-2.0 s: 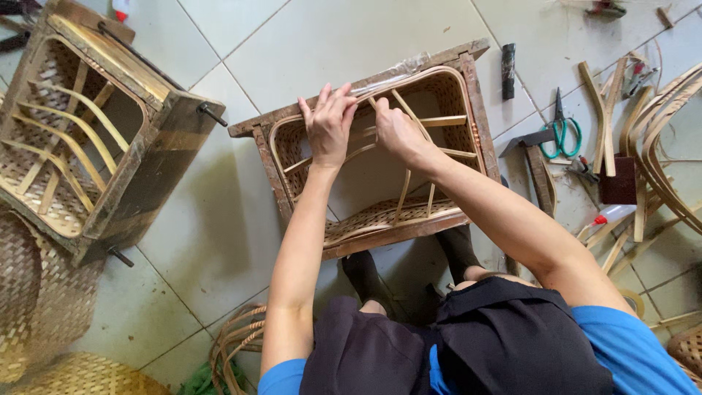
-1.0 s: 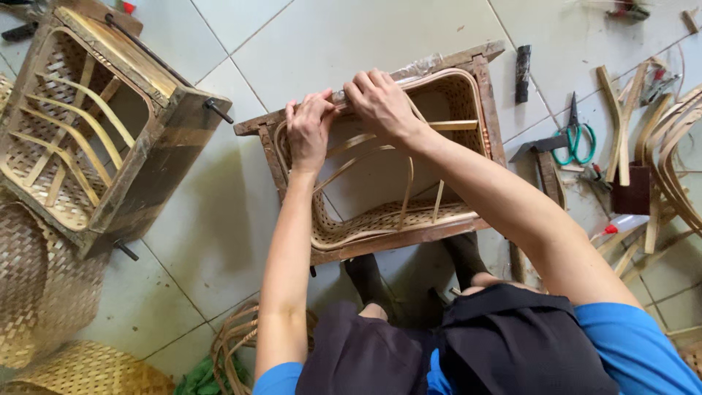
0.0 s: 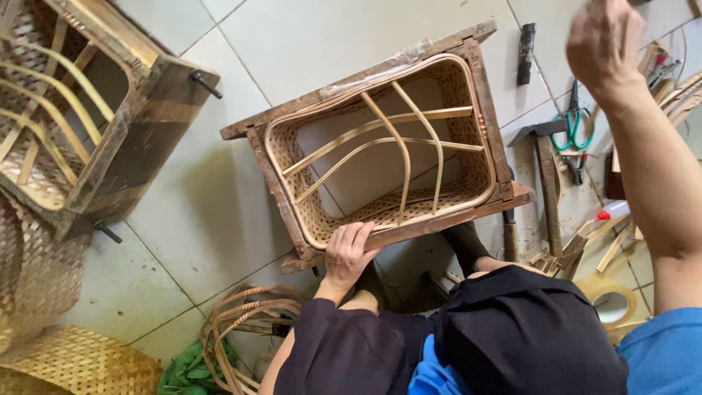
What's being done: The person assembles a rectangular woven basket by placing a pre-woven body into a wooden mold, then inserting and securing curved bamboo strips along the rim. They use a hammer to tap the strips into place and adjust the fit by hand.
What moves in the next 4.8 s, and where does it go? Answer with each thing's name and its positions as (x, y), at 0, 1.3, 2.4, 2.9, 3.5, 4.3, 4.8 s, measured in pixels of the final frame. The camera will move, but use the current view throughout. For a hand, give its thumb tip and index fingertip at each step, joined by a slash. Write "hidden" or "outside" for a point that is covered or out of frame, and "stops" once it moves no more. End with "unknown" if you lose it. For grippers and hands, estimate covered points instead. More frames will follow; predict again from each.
bamboo strip: hidden (389, 161) (372, 162) stops
bamboo strip: (627, 108) (627, 108) (626, 110) (678, 62) (356, 164) (366, 165) (352, 162)
left hand: (378, 247)/(370, 223) (342, 96)/(340, 89) (304, 116)/(301, 114) (310, 109)/(307, 107) (319, 107)/(311, 105) (318, 106)/(313, 104) (282, 122)/(282, 111)
right hand: (582, 28)/(575, 22) (371, 109)/(373, 105) (600, 146)/(632, 144) outside (336, 108)/(337, 105) (344, 123)/(346, 119) (376, 125)/(358, 108)

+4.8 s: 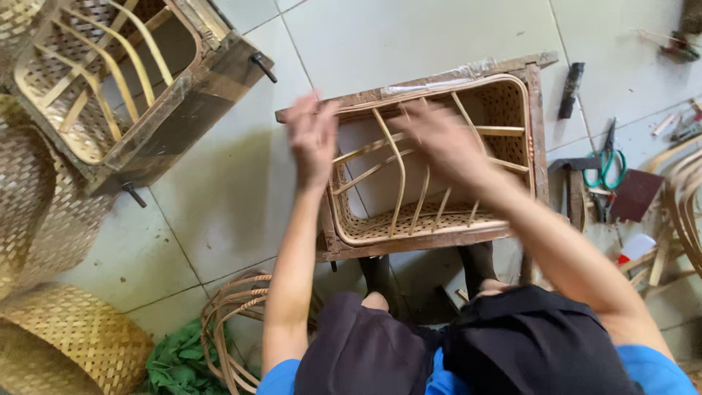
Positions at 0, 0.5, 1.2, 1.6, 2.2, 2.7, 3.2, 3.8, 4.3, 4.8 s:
wooden mold with woven basket: (430, 162) (427, 160) (409, 170) (420, 160) (429, 157) (425, 157) stops
hammer with wooden handle: (576, 197) (567, 206) (587, 220) (597, 145) (382, 137) (408, 116) (400, 125) (429, 119) (457, 119) (409, 130)
left hand: (329, 120)/(331, 110) (329, 179)/(308, 156) (305, 152)/(305, 146) (319, 152)/(313, 134) (323, 150)/(315, 132) (323, 150)/(316, 134) (323, 148)/(315, 135) (325, 140)/(313, 120) (341, 115)/(352, 103) (321, 129)/(313, 115)
right hand: (424, 138)/(409, 119) (545, 191)/(561, 183) (577, 186)/(589, 177) (579, 132)/(574, 118) (367, 139)/(348, 106) (388, 122)/(367, 87) (379, 128)/(360, 91) (410, 129)/(392, 92) (437, 127)/(429, 88) (393, 133)/(380, 94)

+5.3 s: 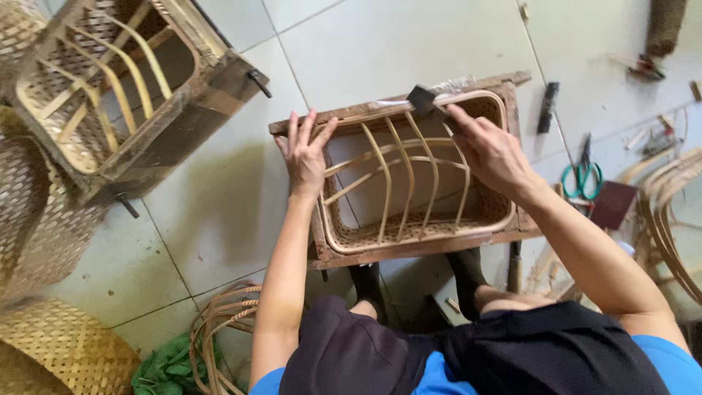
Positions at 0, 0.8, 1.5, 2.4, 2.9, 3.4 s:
wooden mold with woven basket: (410, 173) (397, 176) (405, 168) (412, 167) (408, 183) (441, 172)
hammer with wooden handle: (472, 137) (563, 195) (513, 263) (545, 166) (568, 175) hidden
left hand: (311, 139)/(335, 119) (319, 214)/(295, 190) (330, 234)/(321, 221) (304, 201)/(300, 189) (296, 204)/(301, 183) (303, 182)/(301, 160)
right hand: (462, 143)/(455, 105) (547, 200)/(558, 171) (505, 282)/(488, 244) (536, 178)/(541, 155) (549, 168)/(565, 153) (511, 165)/(510, 158)

